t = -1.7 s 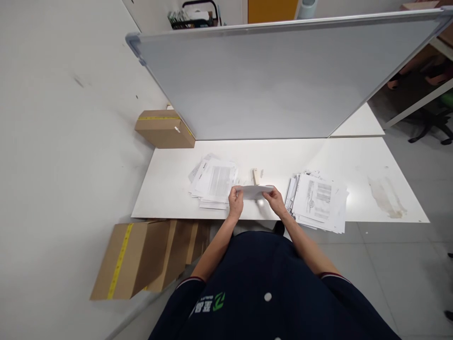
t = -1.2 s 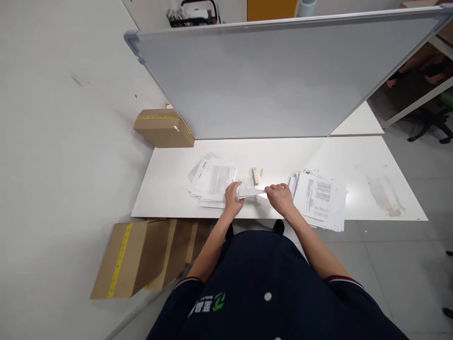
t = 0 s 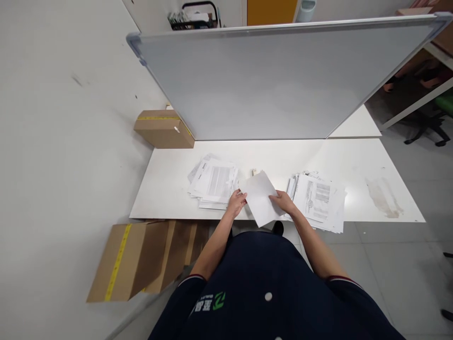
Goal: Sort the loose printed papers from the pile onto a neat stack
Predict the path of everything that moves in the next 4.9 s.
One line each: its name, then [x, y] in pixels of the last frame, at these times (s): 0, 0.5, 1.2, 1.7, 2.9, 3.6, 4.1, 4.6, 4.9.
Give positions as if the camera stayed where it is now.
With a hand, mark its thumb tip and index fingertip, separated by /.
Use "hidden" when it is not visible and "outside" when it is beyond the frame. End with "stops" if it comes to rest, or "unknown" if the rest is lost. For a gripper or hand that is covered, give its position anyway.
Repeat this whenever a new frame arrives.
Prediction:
blank-backed white paper set: [261, 198] [269, 207] [270, 202] [270, 200] [309, 198] [319, 202] stops
printed paper set with dense tables: [219, 181] [219, 181] [219, 181] [219, 181] [219, 181] [219, 181] [223, 180] [222, 181] [238, 188]
left hand: [247, 193]/[244, 190] [257, 198]/[256, 197] [254, 191]/[254, 182] [252, 189]/[254, 181] [234, 194]/[236, 188] [229, 196]/[224, 191] [226, 193]/[226, 195] [222, 195]/[222, 195] [241, 205]/[242, 206]
right hand: [270, 196]/[270, 197] [278, 206]/[277, 208] [279, 203]/[279, 203] [278, 201]/[277, 202] [318, 199]/[320, 198] [269, 201]/[268, 196] [245, 198]/[243, 195] stops

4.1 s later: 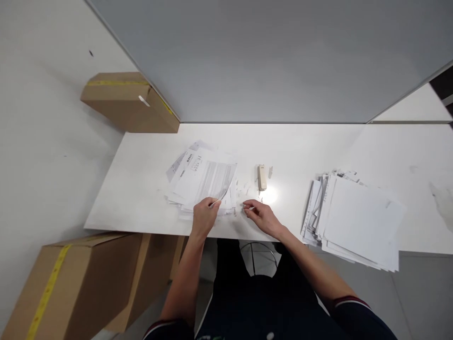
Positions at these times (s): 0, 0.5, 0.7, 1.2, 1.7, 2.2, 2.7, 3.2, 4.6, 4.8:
printed paper set with dense tables: [214, 180] [212, 183] [236, 196] [260, 237] [269, 238] [264, 231] [274, 232] [267, 215] [262, 226] [258, 222]
left hand: [218, 201]/[219, 203] [211, 205]/[211, 204] [239, 223]/[241, 223] [236, 239]/[239, 230] [229, 236]/[230, 235] [267, 244]/[272, 234] [252, 225]/[240, 205] [252, 224]/[244, 206] [248, 223]/[247, 215] [248, 219]/[246, 211]
right hand: [246, 211]/[243, 205] [245, 208]/[241, 204] [248, 207]/[244, 205] [274, 239]/[268, 233] [296, 232]/[293, 234] [283, 233]/[276, 237] [284, 237]/[279, 225] [280, 216]/[277, 201] [292, 219]/[281, 214] [291, 217]/[279, 213]

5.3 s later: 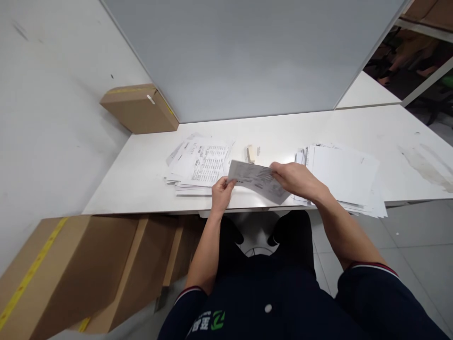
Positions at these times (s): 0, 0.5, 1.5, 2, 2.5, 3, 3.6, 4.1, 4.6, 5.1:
printed paper set with dense tables: [258, 180] [274, 190] [275, 185] [331, 177] [342, 175] stops
printed paper set with rows of text: [205, 163] [205, 163] [205, 163] [205, 163] [205, 163] [207, 164] [251, 188] [258, 200] [267, 191] [254, 193]
left hand: [236, 180]/[235, 179] [242, 175]/[243, 172] [243, 170]/[250, 158] [241, 180]/[244, 172] [215, 182]/[210, 177] [211, 183]/[211, 185] [257, 216]/[259, 212] [240, 191]/[247, 190] [232, 190]/[235, 185] [240, 191]/[242, 184]
right hand: [274, 175]/[274, 177] [285, 193]/[283, 192] [284, 188]/[283, 187] [348, 172]/[363, 169] [298, 184]/[294, 180] [281, 190]/[280, 176] [257, 190]/[256, 189] [272, 197]/[268, 204] [293, 185]/[289, 186] [269, 188]/[270, 187]

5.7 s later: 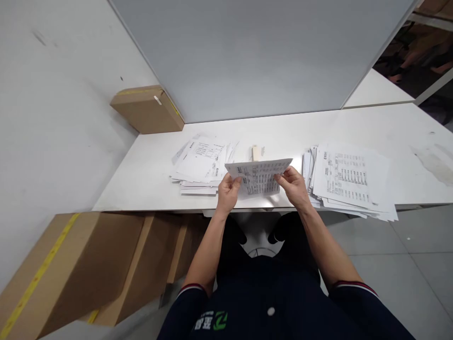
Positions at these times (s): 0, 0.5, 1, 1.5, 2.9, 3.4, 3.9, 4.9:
printed paper set with rows of text: [258, 176] [258, 174] [260, 174] [256, 168] [276, 188] [278, 185] [279, 182] [349, 176]
printed paper set with form page: [202, 159] [202, 159] [202, 159] [202, 159] [202, 159] [202, 159] [202, 159] [230, 165]
left hand: [240, 180]/[241, 173] [238, 172]/[240, 166] [242, 176]/[242, 170] [239, 180]/[229, 167] [246, 172]/[248, 165] [248, 169]/[255, 158] [248, 171]/[254, 159] [236, 190]/[240, 192]
right hand: [276, 175]/[276, 171] [275, 171]/[274, 168] [274, 173]/[271, 168] [283, 168]/[277, 169] [288, 187]/[288, 192] unknown

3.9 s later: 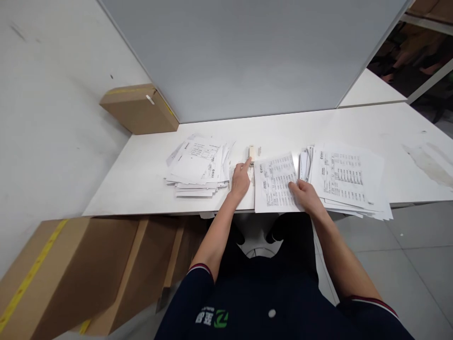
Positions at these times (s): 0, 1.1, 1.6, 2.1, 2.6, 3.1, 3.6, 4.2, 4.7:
printed paper set with rows of text: [276, 183] [345, 177] stops
printed paper set with form page: [197, 161] [226, 167] [260, 193] [235, 195] [256, 194] [259, 176] [256, 177] [254, 188] [249, 187]
left hand: [245, 171]/[251, 160] [233, 192]/[236, 194] [236, 189]/[237, 184] [214, 187]/[219, 181] [232, 186]/[236, 184] [236, 181]/[234, 177] [236, 181]/[238, 183] [247, 194]/[237, 180] [241, 192]/[241, 189]
right hand: [293, 183]/[297, 191] [276, 182]/[269, 188] [272, 191]/[268, 191] [307, 179]/[302, 181] [274, 187]/[263, 188] [272, 181]/[267, 176] [268, 182]/[263, 178] [283, 181]/[276, 186] [278, 181]/[270, 185]

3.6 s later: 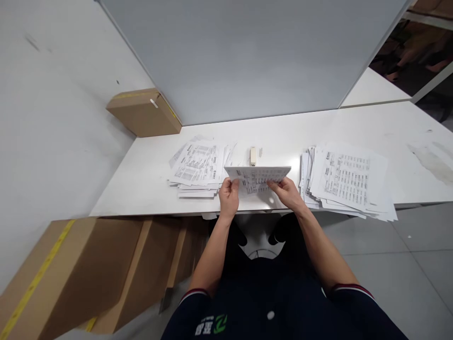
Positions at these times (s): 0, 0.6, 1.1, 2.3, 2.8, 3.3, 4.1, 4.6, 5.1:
printed paper set with form page: [257, 178] [255, 188] [251, 187] [272, 185] [271, 186] [348, 175] [343, 173] stops
printed paper set with tables: [197, 163] [197, 163] [197, 163] [197, 163] [197, 163] [197, 163] [202, 160] [257, 190] [257, 196]
left hand: [237, 182]/[239, 183] [249, 194]/[239, 180] [242, 192]/[243, 189] [246, 169]/[252, 159] [248, 170]/[253, 160] [206, 178]/[199, 170] [205, 180]/[206, 187] [241, 197]/[235, 185] [229, 190]/[234, 186]
right hand: [269, 182]/[264, 178] [284, 181]/[277, 186] [279, 181]/[271, 185] [279, 184]/[278, 186] [280, 185]/[277, 186] [365, 173]/[372, 172] [269, 193]/[268, 187] [269, 190]/[266, 186] [287, 186]/[282, 188]

